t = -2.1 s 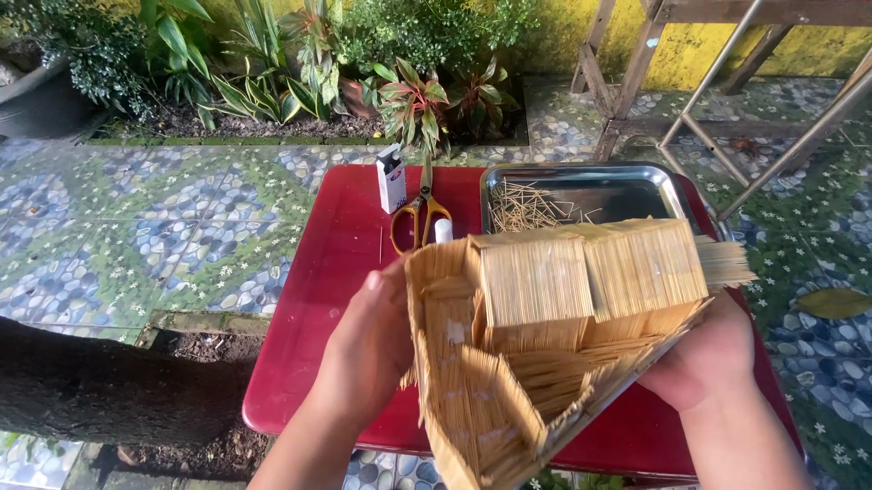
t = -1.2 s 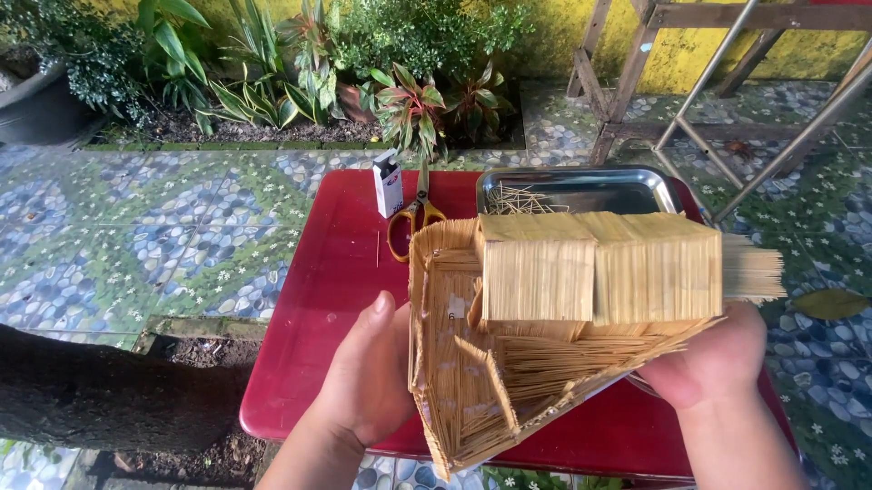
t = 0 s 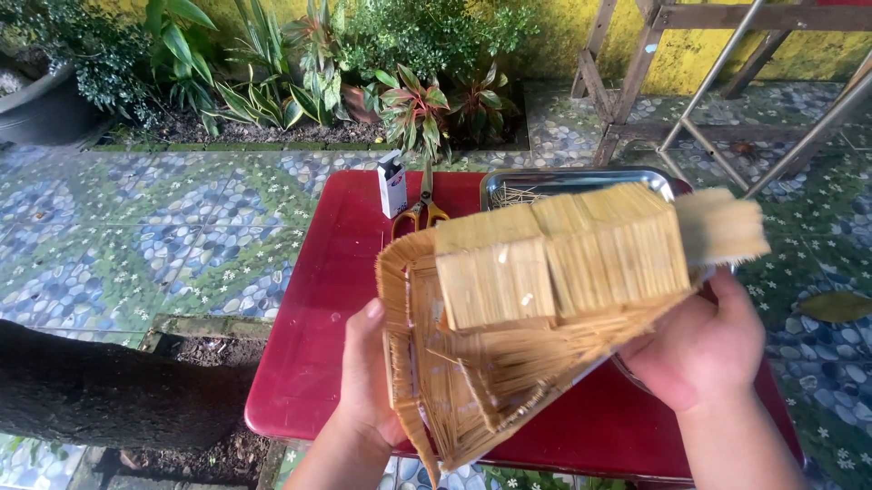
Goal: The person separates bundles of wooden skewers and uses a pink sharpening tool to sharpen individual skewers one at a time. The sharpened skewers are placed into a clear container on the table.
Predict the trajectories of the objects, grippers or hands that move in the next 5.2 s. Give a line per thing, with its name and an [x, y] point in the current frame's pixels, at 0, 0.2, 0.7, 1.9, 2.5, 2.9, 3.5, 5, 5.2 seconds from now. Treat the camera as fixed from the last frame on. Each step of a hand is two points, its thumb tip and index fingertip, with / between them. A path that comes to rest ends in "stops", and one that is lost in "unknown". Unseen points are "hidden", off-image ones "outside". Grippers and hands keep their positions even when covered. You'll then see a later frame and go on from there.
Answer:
toothpick house model: [525, 310] [480, 277] [251, 219] [298, 244] stops
single toothpick: [382, 249] [382, 249] [382, 249] [382, 249] [382, 249] [382, 249] hidden [511, 369] [512, 351]
left hand: [384, 313]/[454, 291] [338, 299]/[420, 246] [142, 274]/[193, 227] [250, 270]/[263, 287] [414, 315]/[418, 285] [403, 294]/[389, 263] [384, 306]/[389, 292] [514, 361]/[520, 362] [513, 355]/[512, 355]
right hand: [713, 262]/[646, 235] [719, 260]/[633, 241] [712, 265]/[621, 247] [704, 264]/[620, 252] [688, 265]/[617, 258] [681, 266]/[613, 260] [679, 266]/[611, 260] [524, 338]/[516, 346] [560, 323]/[526, 317]

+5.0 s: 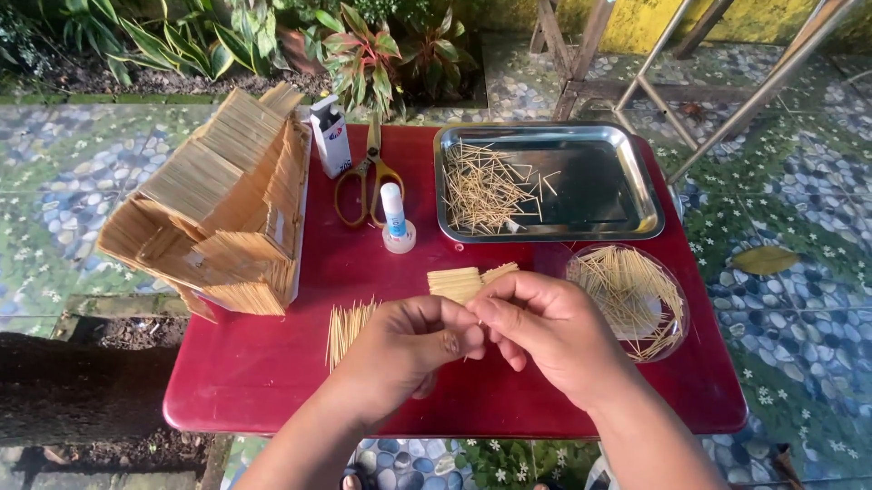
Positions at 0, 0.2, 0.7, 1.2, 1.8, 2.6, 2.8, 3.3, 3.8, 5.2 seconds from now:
single toothpick: [467, 343] [469, 324] [466, 325] [467, 327] [466, 326] [468, 326] [484, 342] hidden hidden hidden
flat toothpick panel: [500, 274] [500, 274] [500, 274] [500, 274] [500, 274] [500, 274] [500, 274] [500, 274] [500, 274] [497, 295]
left hand: [471, 332]/[477, 332] [469, 325]/[468, 325] [466, 321]/[474, 323] [468, 328]/[468, 326] [469, 328]/[466, 330] [468, 328]/[472, 325] [484, 342]/[492, 344] [481, 342]/[479, 337] [457, 328]/[455, 293] [451, 286]/[463, 270]
right hand: [482, 307]/[473, 316] [519, 289]/[484, 284] [531, 279]/[493, 274] [530, 279]/[493, 275] [526, 284]/[490, 278] [512, 299]/[480, 299] [488, 321]/[481, 329] [621, 277]/[617, 275] [523, 318]/[515, 266] [513, 323]/[506, 299]

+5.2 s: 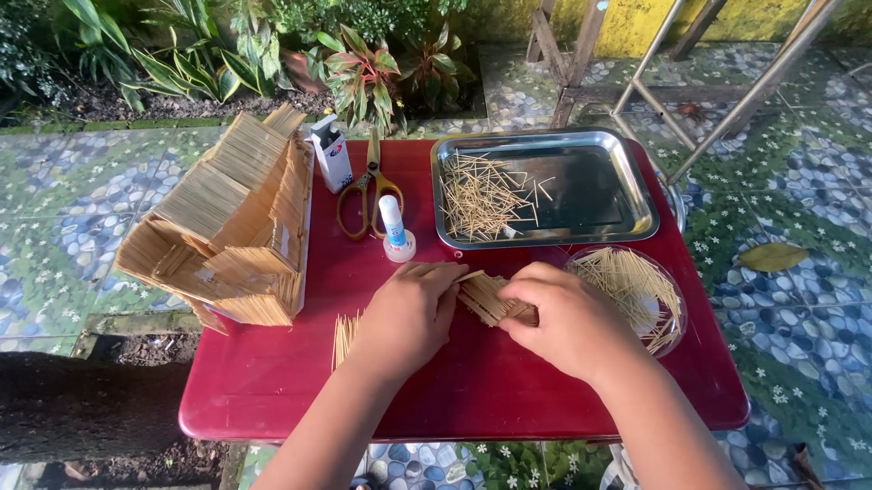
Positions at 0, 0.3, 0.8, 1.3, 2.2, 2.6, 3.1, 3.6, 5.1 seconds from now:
flat toothpick panel: [450, 275] [416, 284] [367, 280] [347, 262] [347, 263] [347, 263] hidden hidden hidden
flat toothpick panel: [485, 297] [485, 296] [479, 294] [479, 296] [469, 298] [445, 300] [361, 261] [345, 244] [350, 258]
flexible toothpick panel: [519, 309] [519, 309] [519, 309] [519, 309] [519, 309] [519, 309] [490, 296] [490, 292] [502, 298]
left hand: [450, 292]/[462, 276] [397, 292]/[418, 279] [356, 306]/[369, 290] [360, 307]/[354, 277] [467, 335]/[462, 274] [452, 334]/[449, 274] [348, 288]/[356, 249] [359, 301]/[365, 268] [336, 285]/[346, 262]
right hand: [511, 325]/[504, 303] [509, 321]/[504, 306] [507, 320]/[501, 310] [500, 321]/[502, 299] [487, 328]/[482, 272] [481, 340]/[472, 269] [493, 315]/[491, 257] [492, 326]/[500, 275] [502, 307]/[507, 258]

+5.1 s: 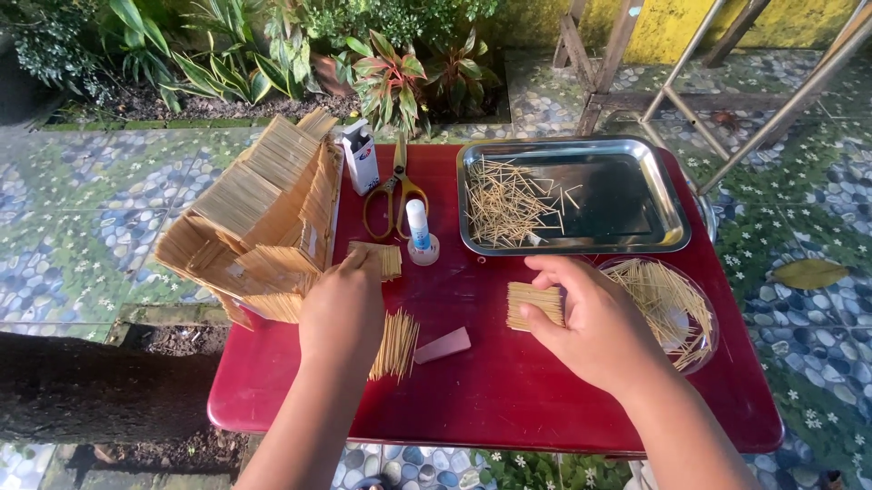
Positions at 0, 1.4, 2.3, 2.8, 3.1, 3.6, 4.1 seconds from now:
flexible toothpick panel: [534, 306] [527, 332] [491, 309] [504, 315] [497, 304] [507, 308] [514, 313]
left hand: [361, 286]/[371, 264] [464, 315]/[479, 289] [484, 317]/[478, 309] [498, 332]/[492, 325] [494, 326]/[490, 311] [508, 350]/[496, 311] [510, 345]/[498, 310]
right hand: [526, 314]/[532, 265] [527, 318]/[535, 331] [503, 328]/[504, 316] [516, 315]/[514, 296] [514, 306]/[510, 282] [491, 345]/[490, 279] [496, 350]/[491, 296]

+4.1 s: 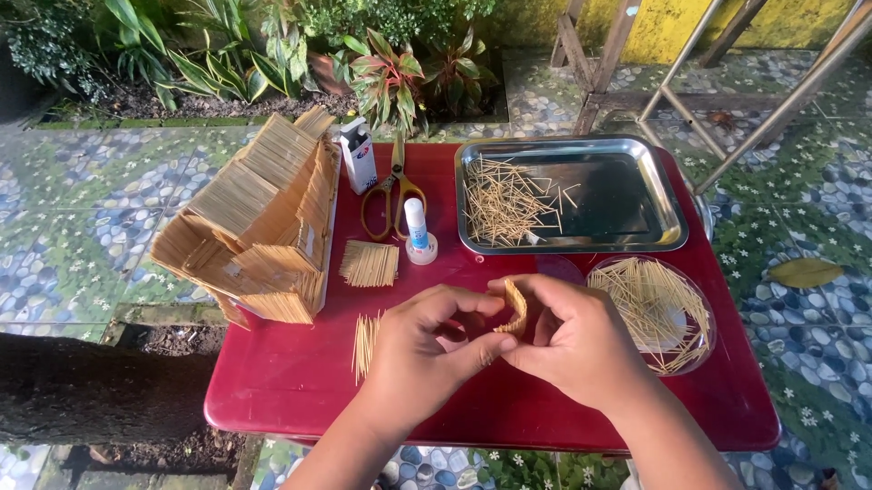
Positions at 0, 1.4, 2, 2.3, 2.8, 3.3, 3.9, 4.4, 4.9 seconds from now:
flexible toothpick panel: [515, 309] [503, 293] [481, 296] [518, 312] [484, 297] [518, 316] [494, 303] [497, 305] [490, 308]
left hand: [510, 342]/[498, 308] [491, 322]/[482, 315] [465, 305]/[460, 301] [511, 344]/[504, 329] [466, 307]/[457, 296] [511, 345]/[507, 335] [482, 316]/[473, 316] [485, 315]/[477, 316] [478, 310]/[469, 317]
right hand: [495, 348]/[491, 294] [518, 303]/[518, 298] [500, 332]/[501, 321] [527, 301]/[516, 286] [499, 332]/[498, 315] [528, 308]/[512, 290] [519, 317]/[515, 304] [514, 318]/[514, 316] [506, 323]/[518, 331]

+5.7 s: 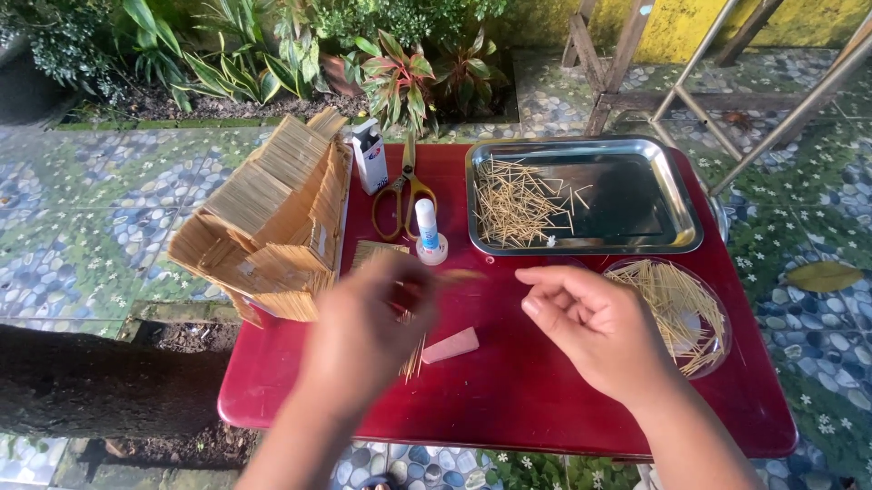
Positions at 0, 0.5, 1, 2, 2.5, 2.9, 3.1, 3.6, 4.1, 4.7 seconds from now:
flexible toothpick panel: [454, 278] [383, 253] [381, 259] stops
pink sharpening tool: [451, 346] [451, 346] [451, 346] [451, 346] [451, 346] [442, 347] [453, 346] [476, 393] [541, 289] [564, 285]
left hand: [434, 300]/[431, 289] [376, 278]/[372, 280] [367, 297]/[383, 278] [511, 381]/[525, 366] [422, 307]/[433, 309] [417, 320]/[425, 319] [445, 321]/[445, 305] [435, 332]/[444, 309] [428, 317]/[436, 303] [432, 345]/[365, 325]
right hand: [528, 311]/[515, 282] [540, 300]/[528, 275] [586, 286]/[568, 262] [548, 303]/[557, 279] [536, 312]/[521, 288] [474, 363]/[458, 331] [480, 361]/[467, 340] [490, 356]/[480, 325] [529, 317]/[536, 300] [525, 318]/[514, 346]

